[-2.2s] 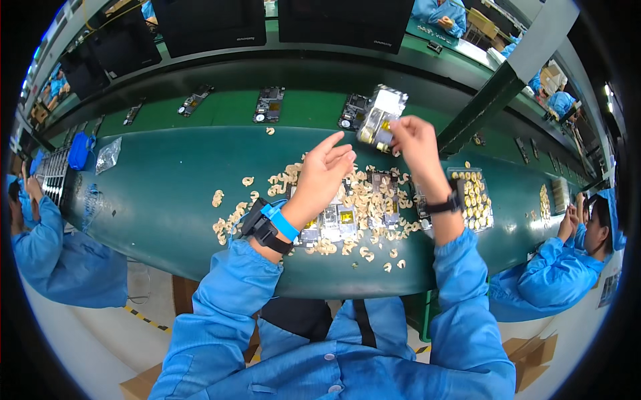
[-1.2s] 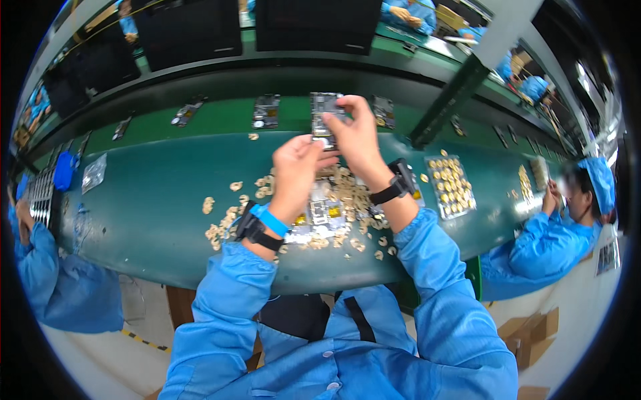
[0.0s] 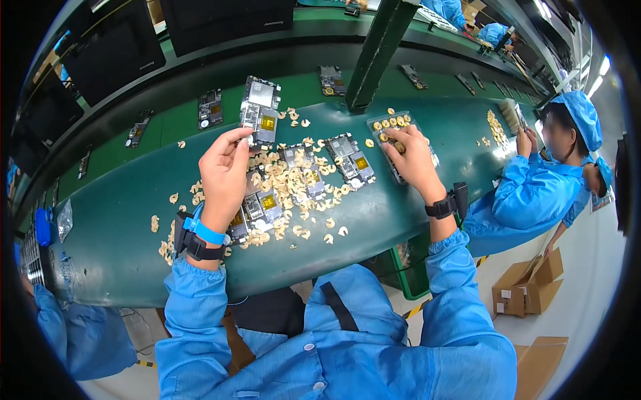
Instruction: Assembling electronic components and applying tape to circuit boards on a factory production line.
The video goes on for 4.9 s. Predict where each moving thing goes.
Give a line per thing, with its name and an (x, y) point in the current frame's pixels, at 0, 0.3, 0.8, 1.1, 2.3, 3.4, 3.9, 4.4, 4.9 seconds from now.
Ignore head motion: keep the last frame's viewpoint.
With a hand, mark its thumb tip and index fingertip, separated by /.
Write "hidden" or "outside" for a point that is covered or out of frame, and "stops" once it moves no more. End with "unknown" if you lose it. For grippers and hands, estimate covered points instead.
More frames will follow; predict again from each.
phone circuit board: (259, 112) (268, 114) (273, 117) (273, 128) (263, 139) (259, 134) (263, 134) (267, 119) (277, 120)
yellow adhesive ring: hidden hidden hidden (353, 141) (259, 147) (260, 142) (256, 143) (265, 137) (258, 146)
left hand: (245, 140)/(251, 130) (250, 145)/(256, 136) (253, 147)/(260, 137) (256, 154)/(265, 147) (257, 150)/(260, 149) (256, 147)/(263, 144) (251, 143)/(261, 142) (253, 144)/(255, 125) (249, 142)/(257, 131)
right hand: (389, 147)/(390, 134) (388, 141)/(391, 133) (395, 134)/(396, 131) (356, 133)/(351, 141) (269, 145)/(268, 141) (269, 143)/(270, 134) (269, 148)/(266, 137) (270, 137)/(273, 136) (266, 143)/(269, 144)

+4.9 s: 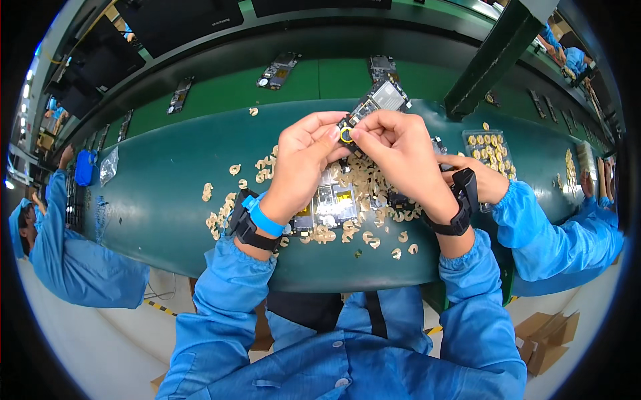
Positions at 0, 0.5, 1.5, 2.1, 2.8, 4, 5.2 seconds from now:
phone circuit board: (375, 110) (376, 109) (372, 104) (359, 97) (354, 81) (463, 66) (463, 66)
phone circuit board: (384, 69) (384, 69) (384, 69) (384, 69) (384, 69) (384, 69) (499, 100)
yellow adhesive ring: (347, 134) (347, 135) (348, 130) (327, 127) (343, 112) (418, 77) (418, 77)
left hand: (337, 127)/(347, 116) (343, 132)/(349, 116) (339, 128)/(342, 111) (327, 125)/(329, 109) (322, 125)/(319, 102) (332, 127)/(337, 116) (345, 130)/(351, 126)
right hand: (358, 133)/(360, 134) (360, 135)/(364, 136) (359, 134)/(356, 123) (363, 118)/(375, 123) (376, 120)/(371, 107) (504, 128)/(501, 133) (489, 89)/(489, 88)

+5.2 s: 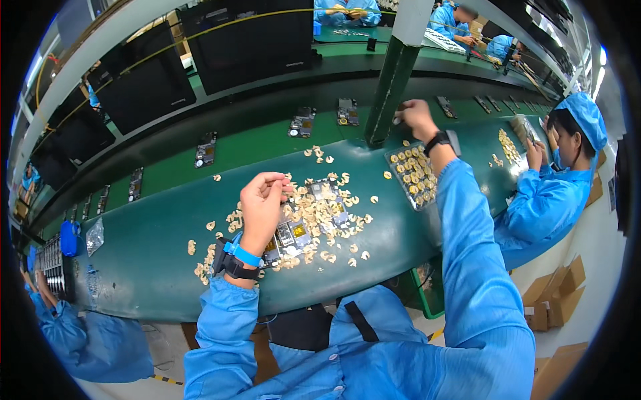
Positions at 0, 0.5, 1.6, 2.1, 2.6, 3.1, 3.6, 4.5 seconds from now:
phone circuit board: (399, 117) (332, 187) (281, 159) (287, 170) (281, 168) (269, 168) (273, 166) (282, 168)
yellow adhesive ring: hidden hidden (397, 159) (280, 182) (274, 181) (281, 181) (270, 180) (280, 183)
left hand: (280, 180)/(284, 177) (316, 213)/(320, 206) (267, 188)/(276, 183) (280, 188)/(284, 191) (270, 182)/(280, 186) (274, 181)/(276, 182) (264, 181)/(270, 180) (275, 185)/(282, 184)
right hand: (397, 111)/(397, 110) (329, 214)/(330, 191) (405, 159)/(407, 161) (286, 176)/(289, 169) (285, 185)/(285, 181) (290, 187)/(290, 181) (307, 192)/(312, 192) (289, 187)/(289, 181)

